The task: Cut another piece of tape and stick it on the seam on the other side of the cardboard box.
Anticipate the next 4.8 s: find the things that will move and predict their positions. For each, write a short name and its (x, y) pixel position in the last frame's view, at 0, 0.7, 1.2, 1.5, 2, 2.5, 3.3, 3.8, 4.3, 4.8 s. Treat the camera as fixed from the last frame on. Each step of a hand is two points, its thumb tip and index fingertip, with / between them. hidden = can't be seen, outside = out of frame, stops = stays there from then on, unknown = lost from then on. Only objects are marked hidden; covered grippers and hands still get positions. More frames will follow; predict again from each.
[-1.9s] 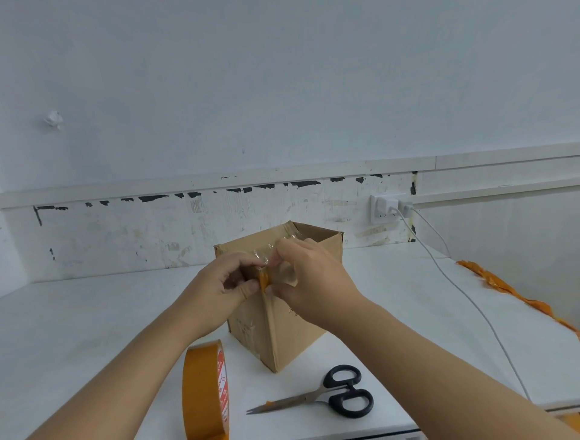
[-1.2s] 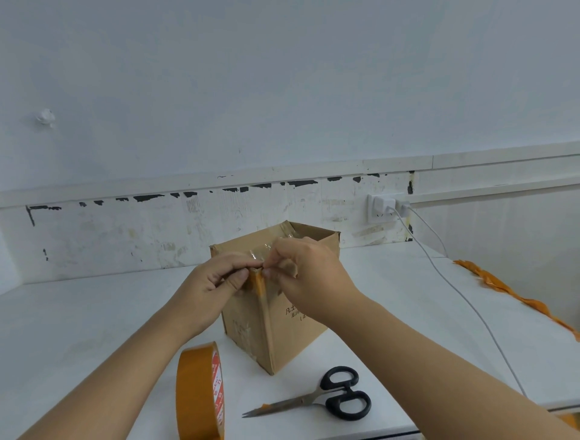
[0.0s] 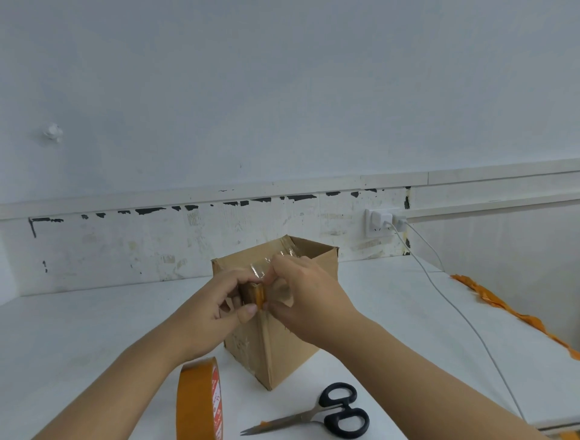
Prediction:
left hand: (256, 303)/(265, 279) (251, 293)/(265, 277) (255, 294)/(269, 277) (255, 292)/(269, 279) (258, 291)/(264, 280) (264, 288)/(269, 276) (260, 289)/(275, 269) (262, 295)/(272, 288) (264, 297)/(274, 284) (265, 296)/(272, 293)
right hand: (267, 299)/(267, 283) (261, 290)/(266, 283) (259, 285)/(266, 280) (260, 287)/(267, 281) (260, 285)/(267, 282) (321, 284)/(289, 258) (286, 289)/(269, 278) (273, 292)/(269, 284) stops

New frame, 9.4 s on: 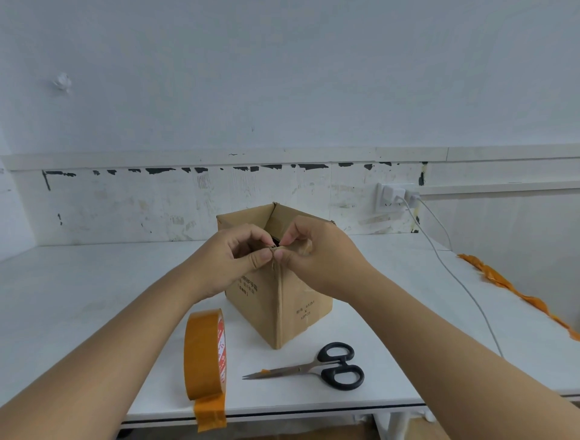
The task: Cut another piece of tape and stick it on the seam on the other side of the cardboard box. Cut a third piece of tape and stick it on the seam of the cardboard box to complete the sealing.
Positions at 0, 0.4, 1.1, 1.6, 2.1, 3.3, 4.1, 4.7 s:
left hand: (271, 253)/(278, 249) (273, 253)/(277, 248) (273, 269)/(278, 244) (275, 267)/(277, 245) (277, 269)/(282, 236) (223, 290)/(227, 277) (202, 409)/(222, 419) (206, 435)/outside
right hand: (273, 249)/(283, 246) (276, 256)/(283, 245) (278, 267)/(282, 243) (275, 267)/(282, 242) (284, 262)/(281, 240) (178, 397)/(187, 372) (210, 374)/(217, 376) (201, 372)/(217, 378)

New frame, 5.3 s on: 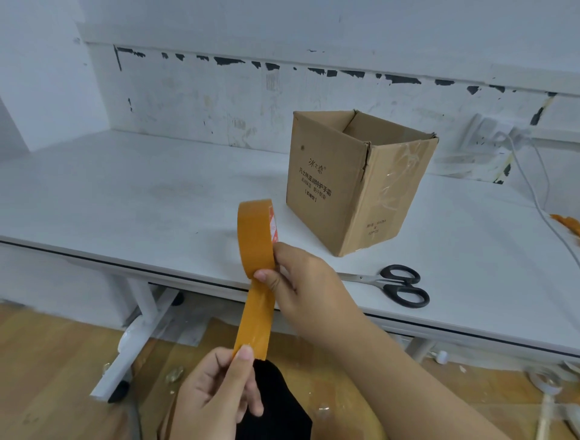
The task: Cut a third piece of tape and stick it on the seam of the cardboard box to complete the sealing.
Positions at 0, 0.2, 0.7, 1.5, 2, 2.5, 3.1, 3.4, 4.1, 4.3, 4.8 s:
orange tape roll: (257, 238) (273, 233) (283, 229) stops
black-handled scissors: (377, 281) (377, 281) (377, 281) (377, 281) (378, 280) (387, 291) (364, 349) (363, 340) (351, 347) (337, 337) (328, 336)
left hand: (253, 358)/(253, 394) (260, 348)/(263, 379) (263, 333)/(271, 357) (278, 308)/(289, 322) (276, 318)/(278, 336) (270, 327)/(277, 317) (275, 309)/(279, 308) (272, 323)/(281, 319) (274, 327)/(281, 325) (274, 328)/(283, 328) (273, 341)/(280, 338)
right hand: (255, 268)/(269, 277) (266, 259)/(274, 267) (278, 256)/(288, 267) (309, 262)/(307, 235) (410, 283)/(400, 277) (417, 304)/(415, 302) (394, 364)/(386, 355) (384, 358)/(387, 356) (371, 367)/(363, 353) (354, 355)/(356, 352) (340, 338)/(355, 338)

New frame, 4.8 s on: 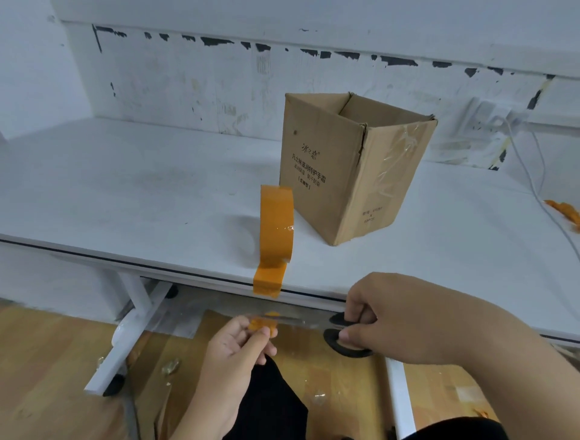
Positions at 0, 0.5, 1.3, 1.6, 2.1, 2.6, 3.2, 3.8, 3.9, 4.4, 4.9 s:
black-handled scissors: (323, 327) (394, 263) (398, 259) stops
small piece of orange tape: (264, 325) (306, 299) (378, 227) (380, 192) (374, 159) (359, 147) (364, 154) (359, 149) stops
left hand: (267, 333)/(274, 329) (299, 304)/(310, 293) (411, 230)/(389, 193) (395, 192)/(389, 175) (383, 160)/(377, 161) (357, 149)/(356, 156) (358, 148)/(354, 159) (354, 143)/(357, 150) (353, 143)/(356, 149) (352, 144)/(354, 151) (355, 143)/(353, 145)
right hand: (335, 328)/(350, 328) (413, 272)/(406, 258) (373, 219)/(363, 231) (385, 181)/(376, 205) (379, 151)/(376, 178) (371, 145)/(364, 152) (375, 141)/(371, 157) (372, 145)/(369, 158) (372, 145)/(371, 161) (370, 146)/(370, 160) (370, 144)/(378, 162)

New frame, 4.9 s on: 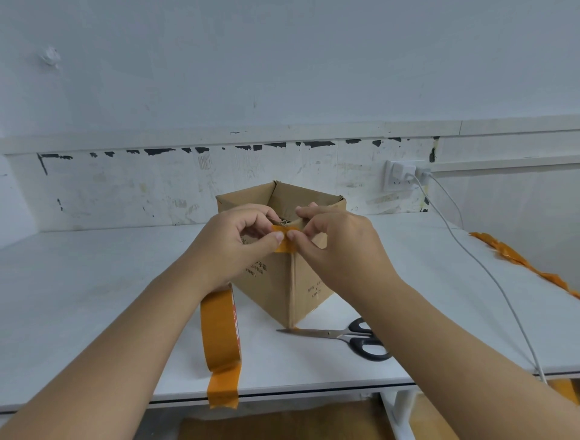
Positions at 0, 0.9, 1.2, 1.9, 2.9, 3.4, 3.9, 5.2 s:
open cardboard box: (282, 258) (280, 254) (280, 254) (285, 257) (288, 252) (285, 254) (283, 255) (324, 226)
small piece of orange tape: (285, 239) (287, 239) (286, 238) (287, 233) (287, 236) (288, 239) (286, 232) (278, 224)
left hand: (280, 235)/(278, 238) (281, 227)/(288, 220) (279, 226)/(288, 220) (288, 246)/(285, 218) (282, 231)/(289, 223) (287, 223)/(288, 222) (284, 236)/(284, 217) (289, 231)/(290, 224)
right hand: (292, 235)/(303, 247) (289, 227)/(286, 222) (287, 226)/(287, 225) (286, 242)/(290, 219) (286, 229)/(284, 222) (286, 223)/(286, 228) (285, 237)/(286, 220) (323, 244)/(306, 202)

